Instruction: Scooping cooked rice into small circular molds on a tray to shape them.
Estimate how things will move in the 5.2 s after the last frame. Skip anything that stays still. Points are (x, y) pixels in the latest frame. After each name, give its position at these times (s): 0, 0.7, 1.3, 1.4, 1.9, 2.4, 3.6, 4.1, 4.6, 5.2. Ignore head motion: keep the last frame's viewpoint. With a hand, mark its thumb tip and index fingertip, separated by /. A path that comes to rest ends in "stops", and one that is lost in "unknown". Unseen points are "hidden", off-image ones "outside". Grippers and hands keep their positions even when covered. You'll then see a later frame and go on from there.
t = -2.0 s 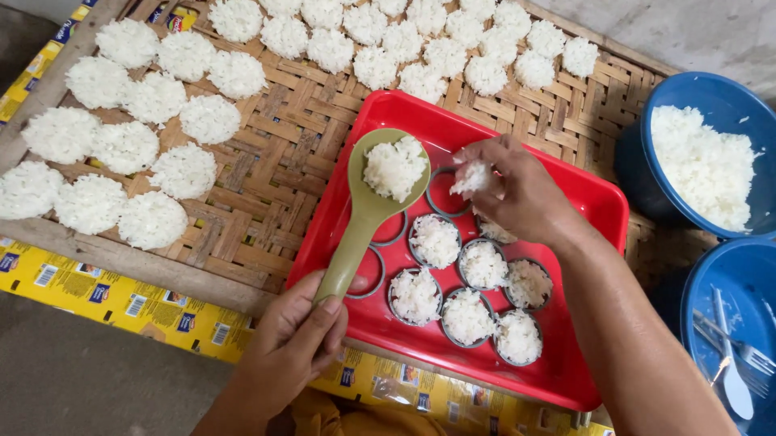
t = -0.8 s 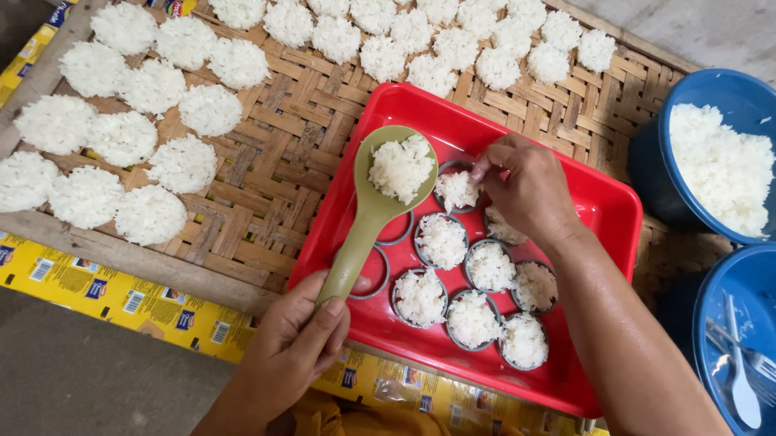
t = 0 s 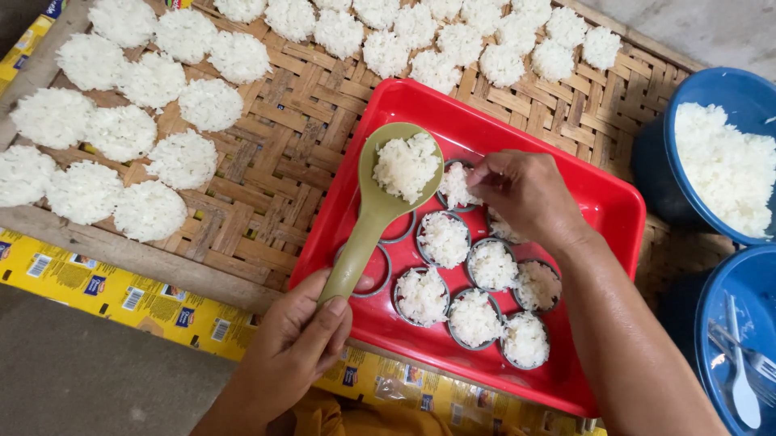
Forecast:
olive green plastic ladle: (377, 206) (377, 205) (383, 214) (386, 214) (379, 210) (339, 189) stops
left hand: (344, 307)/(371, 288) (344, 306)/(373, 284) (349, 309)/(378, 285) (351, 313)/(377, 286) (347, 318)/(363, 306) (319, 299)/(343, 277) stops
right hand: (478, 193)/(472, 185) (479, 184)/(451, 166) (501, 162)/(488, 167) (454, 178)/(457, 150) (441, 167)/(454, 127) (448, 182)/(398, 141) (427, 165)/(408, 164) (429, 177)/(425, 161) (457, 155)/(437, 128) (419, 178)/(420, 159)

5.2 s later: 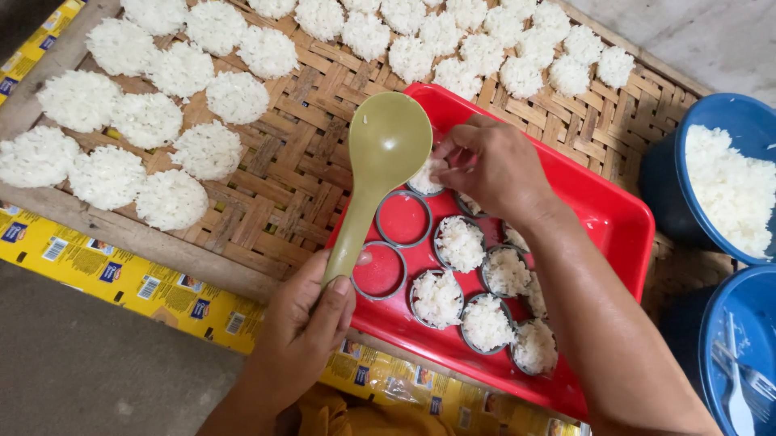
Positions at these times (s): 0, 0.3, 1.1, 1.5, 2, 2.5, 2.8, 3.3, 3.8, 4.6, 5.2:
olive green plastic ladle: (371, 184) (372, 181) (709, 119) outside outside (767, 235) (721, 196) (759, 178) outside outside outside
left hand: (346, 286)/(370, 264) (348, 283)/(372, 257) (621, 245)/(630, 190) (701, 247)/(737, 205) (671, 241)/(722, 205) (653, 236)/(715, 205) (657, 239)/(713, 229) (661, 235)/(727, 227) (667, 237)/(731, 226) (665, 233)/(735, 218) (667, 234)/(739, 221)
right hand: (441, 177)/(443, 159) (451, 172)/(434, 165) (703, 133)/(696, 102) outside outside outside/(766, 191) (736, 207)/(725, 192) (736, 201)/(736, 187) outside/(766, 179) (772, 140)/(736, 121) outside

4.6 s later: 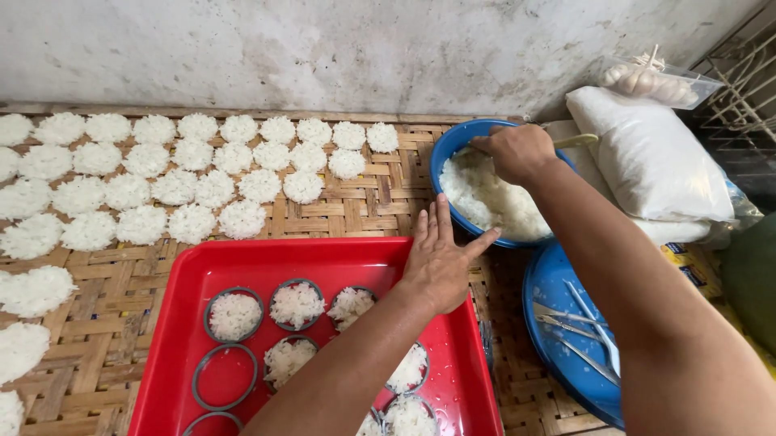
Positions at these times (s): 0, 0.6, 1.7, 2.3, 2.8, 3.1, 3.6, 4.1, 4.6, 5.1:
olive green plastic ladle: (521, 148) (574, 185) (496, 200) (503, 190) (457, 215) (365, 313) outside outside outside outside
left hand: (460, 264)/(496, 227) (461, 266)/(500, 228) (474, 266)/(497, 233) (474, 237)/(482, 210) (439, 259)/(459, 249) (339, 360)/(358, 390) outside outside outside outside
right hand: (501, 148)/(475, 144) (562, 178)/(524, 167) (494, 213)/(486, 217) (507, 181)/(512, 177) (469, 209)/(490, 205) (375, 309)/(409, 226) (325, 407)/(308, 365) outside/(263, 385) (302, 408)/(293, 350) (312, 400)/(296, 351)

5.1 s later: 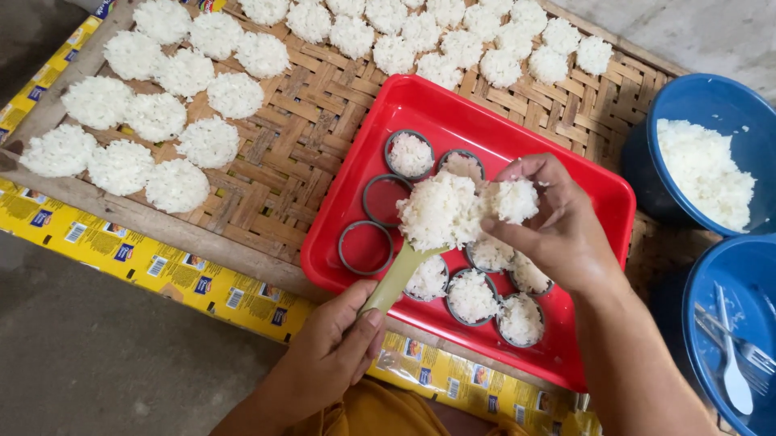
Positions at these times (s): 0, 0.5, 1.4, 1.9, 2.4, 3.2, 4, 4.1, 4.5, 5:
olive green plastic ladle: (411, 254) (413, 253) (371, 242) (340, 227) (337, 223) (341, 230) (370, 245) (373, 247) (379, 249) (380, 253)
left hand: (380, 319)/(398, 299) (376, 318)/(401, 296) (325, 313)/(357, 292) (297, 302)/(328, 276) (296, 296)/(325, 272) (307, 305)/(328, 278) (337, 315)/(357, 303) (338, 317)/(359, 304) (337, 320)/(362, 303) (338, 324)/(361, 311)
right hand: (491, 230)/(506, 180) (514, 206)/(519, 144) (478, 184)/(477, 151) (419, 219)/(415, 206) (421, 199)/(411, 187) (431, 209)/(419, 196) (418, 220)/(436, 137) (420, 238)/(431, 147) (448, 209)/(440, 169) (456, 197)/(457, 179)

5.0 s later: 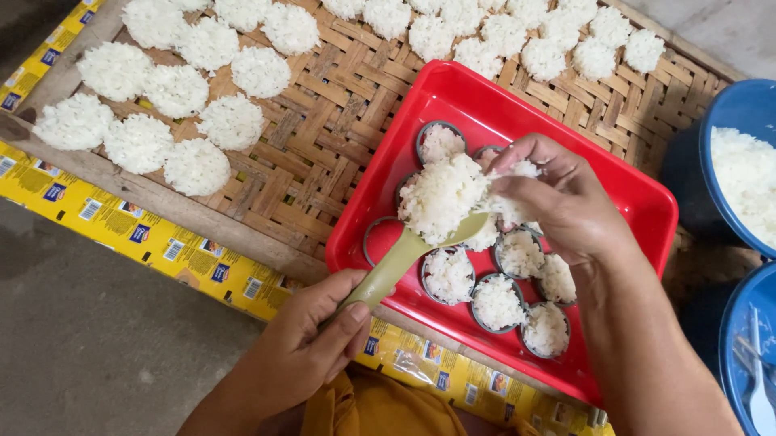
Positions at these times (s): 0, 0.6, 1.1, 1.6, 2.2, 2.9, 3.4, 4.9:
olive green plastic ladle: (412, 243) (366, 217) (365, 217) (365, 215) (364, 216) (366, 219) (362, 222) (446, 234)
left hand: (364, 315)/(388, 302) (313, 305)/(341, 270) (311, 303)/(341, 269) (311, 302)/(341, 270) (312, 304)/(339, 272) (311, 303)/(341, 269) (312, 306)/(339, 271) (411, 308)/(431, 283)
right hand: (497, 189)/(502, 169) (453, 251)/(396, 228) (420, 241)/(408, 230) (436, 265)/(408, 251) (411, 236)/(398, 218) (424, 279)/(405, 253) (410, 281)/(403, 268) (565, 193)/(566, 171)

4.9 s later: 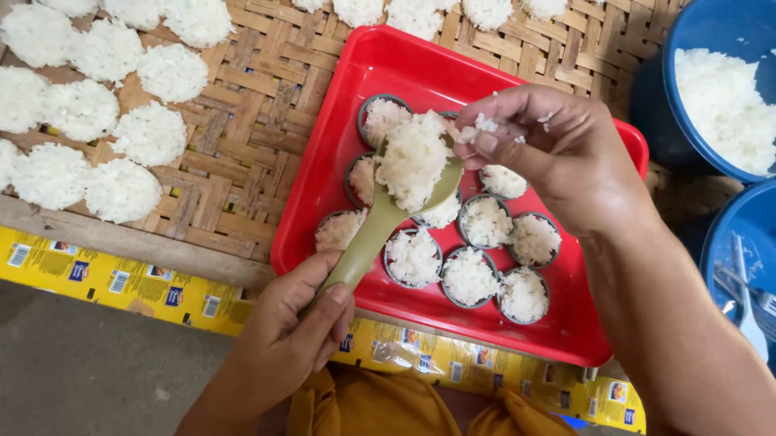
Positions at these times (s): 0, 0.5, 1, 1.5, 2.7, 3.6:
olive green plastic ladle: (388, 211) (331, 188) (312, 190) (401, 187) (710, 87) (716, 91)
left hand: (345, 296)/(368, 265) (295, 288)/(318, 254) (277, 288)/(302, 252) (373, 274)/(392, 243) (727, 171)/(729, 110) (604, 337)/(631, 313)
right hand: (481, 146)/(477, 122) (441, 122)/(423, 105) (409, 132)/(390, 124) (495, 129)/(468, 110) outside (726, 210)/(729, 212)

